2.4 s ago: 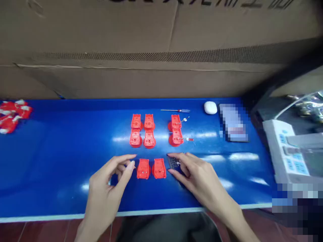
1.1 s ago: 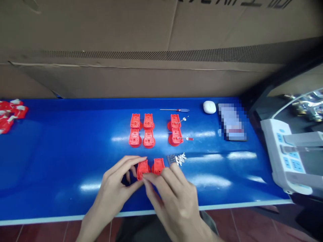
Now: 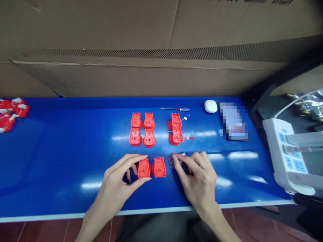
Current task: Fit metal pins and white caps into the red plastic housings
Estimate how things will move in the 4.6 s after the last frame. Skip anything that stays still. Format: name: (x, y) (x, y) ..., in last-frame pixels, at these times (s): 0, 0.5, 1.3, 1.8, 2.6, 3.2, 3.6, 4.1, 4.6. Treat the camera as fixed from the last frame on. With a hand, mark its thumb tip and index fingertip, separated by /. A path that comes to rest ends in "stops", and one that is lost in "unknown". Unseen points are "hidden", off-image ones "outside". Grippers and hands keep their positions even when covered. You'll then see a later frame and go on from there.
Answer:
red plastic housing: (144, 168) (144, 168) (140, 166) (140, 164) (143, 161) (152, 155) (160, 148) (163, 137) (163, 136)
red plastic housing: (159, 167) (159, 167) (161, 150) (163, 137) (162, 128) (162, 121) stops
left hand: (148, 176)/(147, 159) (148, 176)/(146, 159) (139, 173)/(140, 157) (135, 187)/(140, 178) (144, 193)/(146, 173) (149, 182)/(156, 167) (157, 171)/(164, 158) (162, 161)/(168, 144) (162, 161)/(168, 143)
right hand: (178, 159)/(174, 156) (183, 162)/(180, 157) (163, 158)/(161, 145) (167, 148)/(165, 137) (171, 153)/(161, 138) (170, 143)/(162, 131) (172, 149)/(160, 134) (215, 161)/(206, 142) (204, 145)/(198, 135)

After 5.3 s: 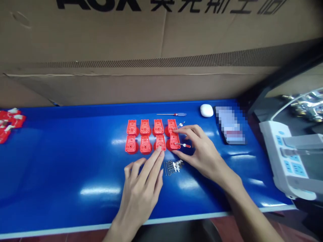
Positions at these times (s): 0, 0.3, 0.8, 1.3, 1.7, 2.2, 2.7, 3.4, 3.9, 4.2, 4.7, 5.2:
red plastic housing: (172, 126) (174, 126) (179, 128) (151, 175) (139, 179) (138, 177) (141, 175) (142, 178) stops
red plastic housing: (174, 142) (174, 142) (180, 145) (160, 204) (150, 198) (153, 176) (156, 173) (156, 172) (155, 170) (155, 171) stops
small white cap: (181, 124) (183, 125) (192, 127) (166, 179) (145, 183) (141, 184) (146, 181) (147, 182) (145, 181) (162, 173) (185, 164) hidden
small white cap: (184, 145) (184, 145) (191, 151) (174, 225) (163, 210) (163, 183) (165, 182) (162, 182) hidden hidden hidden hidden
left hand: (158, 170)/(165, 153) (158, 171)/(165, 155) (155, 172)/(162, 155) (150, 177)/(148, 162) (138, 176)/(137, 164) (144, 190)/(139, 163) (148, 182)/(146, 162) (156, 181)/(159, 165) (153, 179)/(158, 165) (152, 178)/(158, 165) (157, 181)/(158, 165) (156, 182)/(157, 165)
right hand: (176, 148)/(174, 133) (174, 147)/(175, 135) (180, 150)/(182, 136) (169, 210)/(157, 190) (161, 203)/(148, 188) (163, 181)/(151, 165) (164, 179)/(154, 162) (175, 190)/(162, 184) (155, 192)/(143, 182) (155, 194)/(144, 195) (190, 165)/(189, 163) (185, 166)/(186, 165)

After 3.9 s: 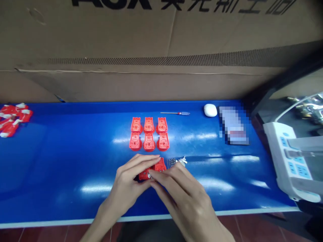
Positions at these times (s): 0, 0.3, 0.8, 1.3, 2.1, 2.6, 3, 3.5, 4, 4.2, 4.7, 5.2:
small white cap: (149, 175) (167, 169) (188, 161) hidden hidden hidden hidden hidden hidden hidden hidden hidden
right hand: (159, 186)/(148, 176) (160, 188)/(149, 188) (194, 162)/(192, 161) (189, 163)/(189, 163) (194, 164)/(193, 162) (189, 165)/(190, 167) (190, 164)/(187, 162) (189, 172)/(188, 168) (182, 177)/(180, 170) (167, 180)/(166, 176) (176, 179)/(164, 175) (167, 174)/(170, 177)

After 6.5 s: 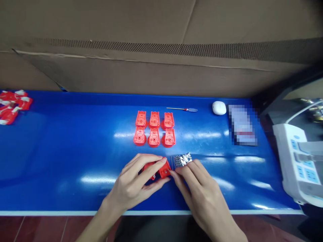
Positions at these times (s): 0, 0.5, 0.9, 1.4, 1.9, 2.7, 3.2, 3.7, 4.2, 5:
thin metal pin: hidden (172, 173) (174, 174) (176, 184) (179, 196) (185, 205) (172, 164) stops
left hand: (163, 176)/(169, 162) (161, 175)/(167, 161) (164, 179)/(169, 160) (187, 214)/(197, 209) (180, 206)/(182, 215) (180, 199)/(183, 212) unknown
right hand: (174, 174)/(173, 178) (180, 179)/(174, 174) (186, 183)/(179, 176) unknown

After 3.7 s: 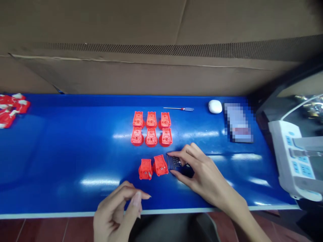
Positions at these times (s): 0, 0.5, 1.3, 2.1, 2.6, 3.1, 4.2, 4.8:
left hand: (137, 191)/(143, 200) (152, 179)/(148, 156) (160, 174)/(162, 156) (167, 186)/(171, 174) (163, 180)/(174, 178) (163, 179)/(173, 176) (137, 167)/(144, 161) (149, 177)/(150, 155)
right hand: (175, 169)/(169, 157) (166, 176)/(162, 170) (185, 162)/(182, 159) (184, 177)/(181, 176) (182, 184)/(179, 181) (186, 183)/(180, 180) (186, 170)/(181, 165) (166, 181)/(163, 174)

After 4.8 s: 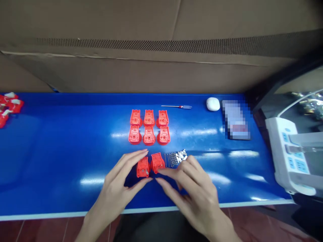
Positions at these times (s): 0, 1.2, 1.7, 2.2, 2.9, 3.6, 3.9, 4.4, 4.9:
red plastic housing: (143, 167) hidden hidden (154, 230) (142, 188) (140, 178) (145, 185) (143, 187) (143, 189)
thin metal pin: hidden hidden hidden hidden (149, 188) (171, 181) (169, 178) (165, 186) (166, 193)
right hand: (163, 179)/(160, 173) outside/(116, 202) (142, 193)/(119, 191) (168, 169)/(146, 183) (158, 189)/(158, 190) (190, 187)/(177, 181) (185, 187)/(177, 180) (174, 202)/(170, 199) (175, 201)/(167, 185)

